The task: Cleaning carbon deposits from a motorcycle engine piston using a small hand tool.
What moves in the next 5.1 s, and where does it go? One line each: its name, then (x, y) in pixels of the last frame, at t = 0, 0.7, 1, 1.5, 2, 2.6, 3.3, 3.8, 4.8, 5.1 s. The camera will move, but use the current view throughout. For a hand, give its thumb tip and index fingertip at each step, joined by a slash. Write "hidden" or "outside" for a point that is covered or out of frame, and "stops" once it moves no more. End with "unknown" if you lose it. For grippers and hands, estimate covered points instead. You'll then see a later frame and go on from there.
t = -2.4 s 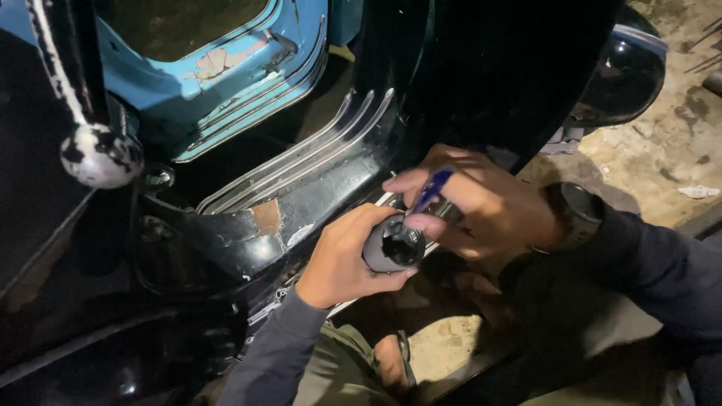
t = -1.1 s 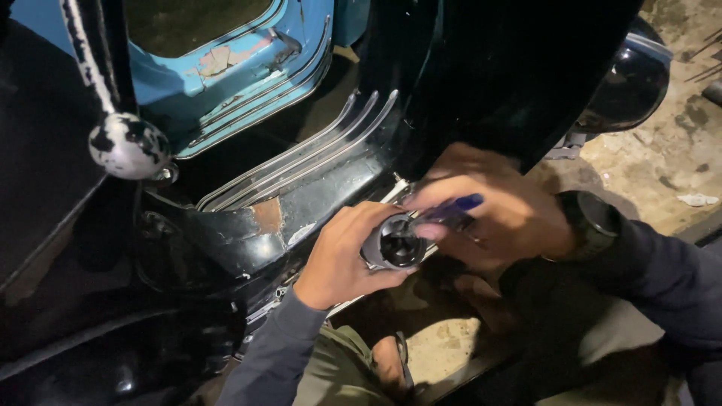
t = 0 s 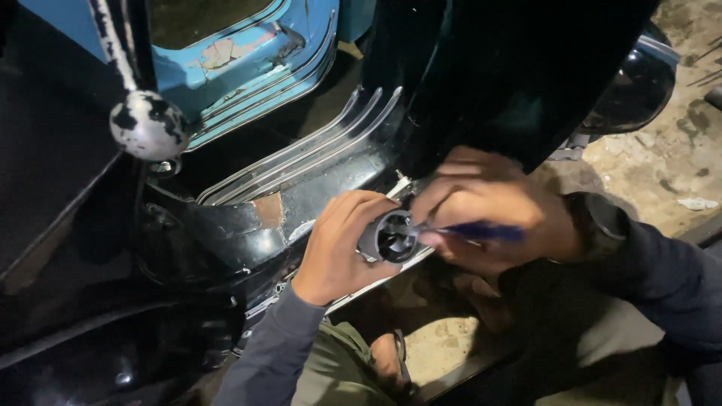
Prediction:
grey metal engine piston: (389, 237) (381, 233) (378, 228) (379, 231) (378, 229) (381, 226) (378, 225) (367, 222) (376, 227) (375, 224)
blue-handled toothbrush: (457, 230) (454, 231) (468, 221) (453, 229) (476, 207) (483, 191) (533, 186) (503, 168) (488, 167) (535, 161)
left hand: (402, 256)/(394, 207) (398, 246)/(380, 202) (393, 244)/(373, 198) (395, 243)/(374, 201) (404, 243)/(369, 202) (401, 245)/(373, 194) (405, 243)/(376, 194) (394, 246)/(361, 197) (408, 251)/(383, 201) (399, 249)/(378, 192)
right hand: (427, 243)/(425, 238) (422, 241)/(418, 236) (433, 230)/(457, 248) (418, 236)/(414, 230) (432, 224)/(476, 240) (459, 198)/(465, 180) (485, 172)/(497, 178) (468, 181)/(506, 125) (452, 180)/(463, 151) (485, 179)/(512, 152)

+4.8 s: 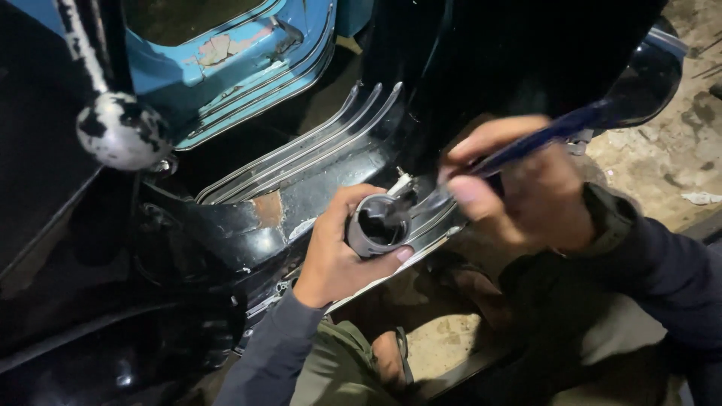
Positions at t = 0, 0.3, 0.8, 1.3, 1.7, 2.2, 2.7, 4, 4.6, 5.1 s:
grey metal engine piston: (376, 226) (374, 223) (367, 225) (357, 221) (350, 217) (348, 220) (350, 217) (373, 218) (363, 217) (370, 215)
blue-handled toothbrush: (491, 165) (540, 159) (497, 190) (515, 194) (425, 177) (404, 150) (395, 177) (394, 202) (403, 180) (402, 183)
left hand: (408, 251)/(383, 199) (399, 249)/(377, 190) (389, 259)/(378, 194) (361, 239)/(376, 181) (380, 244)/(361, 190) (341, 225)/(362, 181) (295, 188)/(366, 177) (338, 188)/(387, 179) (321, 188)/(375, 178) (330, 186)/(378, 176)
right hand: (453, 178)/(465, 148) (487, 178)/(517, 150) (456, 212)/(487, 179) (467, 205)/(452, 173) (449, 240)/(403, 159) (428, 176)/(406, 129) (407, 164)/(397, 185) (386, 206)/(392, 201) (403, 169)/(408, 170) (400, 171)/(407, 172)

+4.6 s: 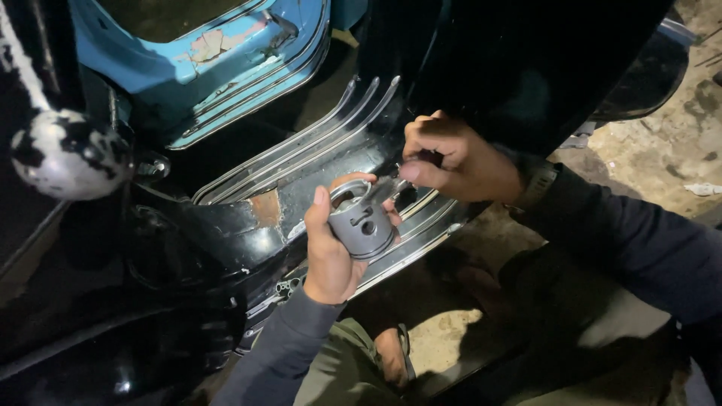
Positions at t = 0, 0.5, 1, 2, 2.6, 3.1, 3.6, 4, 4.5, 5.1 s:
grey metal engine piston: (361, 219) (368, 217) (366, 213) (358, 222) (360, 222) (358, 219) (352, 216) (341, 216) (336, 213) (346, 207)
blue-handled toothbrush: (402, 180) (400, 183) (395, 191) (397, 181) (399, 189) (402, 189) (401, 212) (400, 201) (396, 203) (403, 202)
left hand: (317, 190)/(373, 178) (326, 188)/(375, 176) (321, 187)/(372, 172) (315, 190)/(372, 181) (310, 187)/(383, 180) (309, 187)/(374, 179) (301, 185)/(366, 174) (285, 191)/(351, 172) (279, 192)/(340, 171) (295, 187)/(354, 166)
right hand: (401, 169)/(406, 170) (398, 172)/(406, 172) (390, 196)/(411, 182) (399, 176)/(409, 174) (396, 187)/(404, 177) (405, 188)/(414, 173) (395, 223)/(404, 197) (400, 202)/(412, 185) (396, 206)/(410, 185) (398, 213)/(420, 189)

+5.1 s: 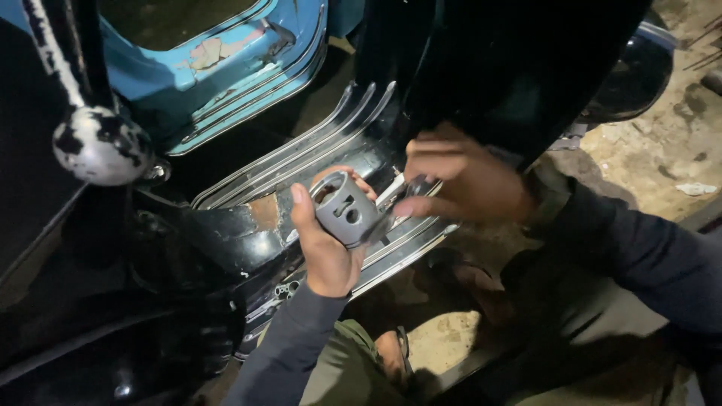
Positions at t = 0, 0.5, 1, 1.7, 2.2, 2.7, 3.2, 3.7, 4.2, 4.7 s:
grey metal engine piston: (344, 209) (352, 200) (360, 196) (349, 194) (359, 194) (353, 193) (354, 187) stops
blue-handled toothbrush: (399, 203) (410, 191) (404, 200) (406, 182) (403, 198) (409, 186) (411, 180) (413, 187) (413, 194) (417, 186)
left hand: (295, 189)/(351, 168) (302, 181)/(350, 161) (331, 187)/(349, 154) (316, 179)/(336, 161) (327, 179)/(341, 157) (308, 185)/(330, 155) (314, 188)/(335, 157) (315, 184)/(331, 158) (334, 184)/(336, 164) (343, 178)/(349, 143)
right hand: (395, 213)/(415, 190) (412, 201)/(432, 180) (396, 216)/(417, 186) (398, 188)/(426, 176) (394, 207)/(418, 187) (403, 196)/(427, 177) (402, 186)/(428, 167) (405, 193)/(431, 174) (406, 205)/(431, 181) (417, 195)/(424, 175)

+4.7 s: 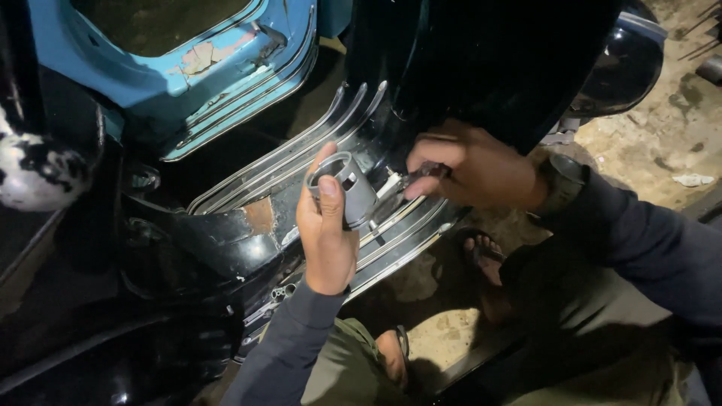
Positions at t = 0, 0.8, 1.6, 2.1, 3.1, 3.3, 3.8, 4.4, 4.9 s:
grey metal engine piston: (345, 189) (351, 191) (336, 205) (320, 211) (325, 205) stops
blue-handled toothbrush: (406, 186) (401, 179) (380, 195) (373, 199) (381, 194) (375, 206) (384, 185) (384, 187) (391, 180)
left hand: (328, 181)/(336, 145) (317, 179)/(339, 151) (322, 210)/(322, 172) (309, 214)/(300, 183) (320, 197)/(304, 173) (318, 195)/(307, 171) (297, 199)/(306, 170) (306, 201)/(311, 168) (307, 198)/(311, 167)
right hand: (407, 196)/(413, 175) (404, 175)/(411, 175) (378, 195)/(384, 190) (369, 190)/(368, 188) (366, 192)/(373, 183) (367, 199)/(373, 197) (374, 178)/(385, 178) (378, 171)/(374, 191) (380, 169)/(387, 180)

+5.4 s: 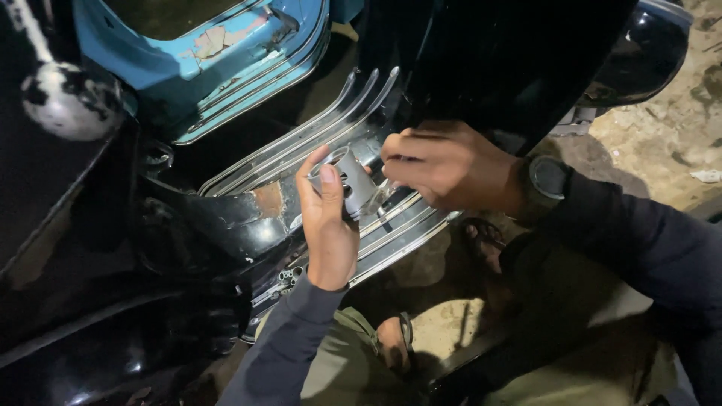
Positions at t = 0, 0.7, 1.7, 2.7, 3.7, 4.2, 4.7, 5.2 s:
right hand: (385, 177)/(388, 172) (391, 180)/(395, 174) (391, 177)/(389, 170) (410, 170)/(406, 168) (409, 176)/(397, 167) (397, 181)/(391, 173) (401, 178)/(391, 168) (398, 176)/(399, 172)

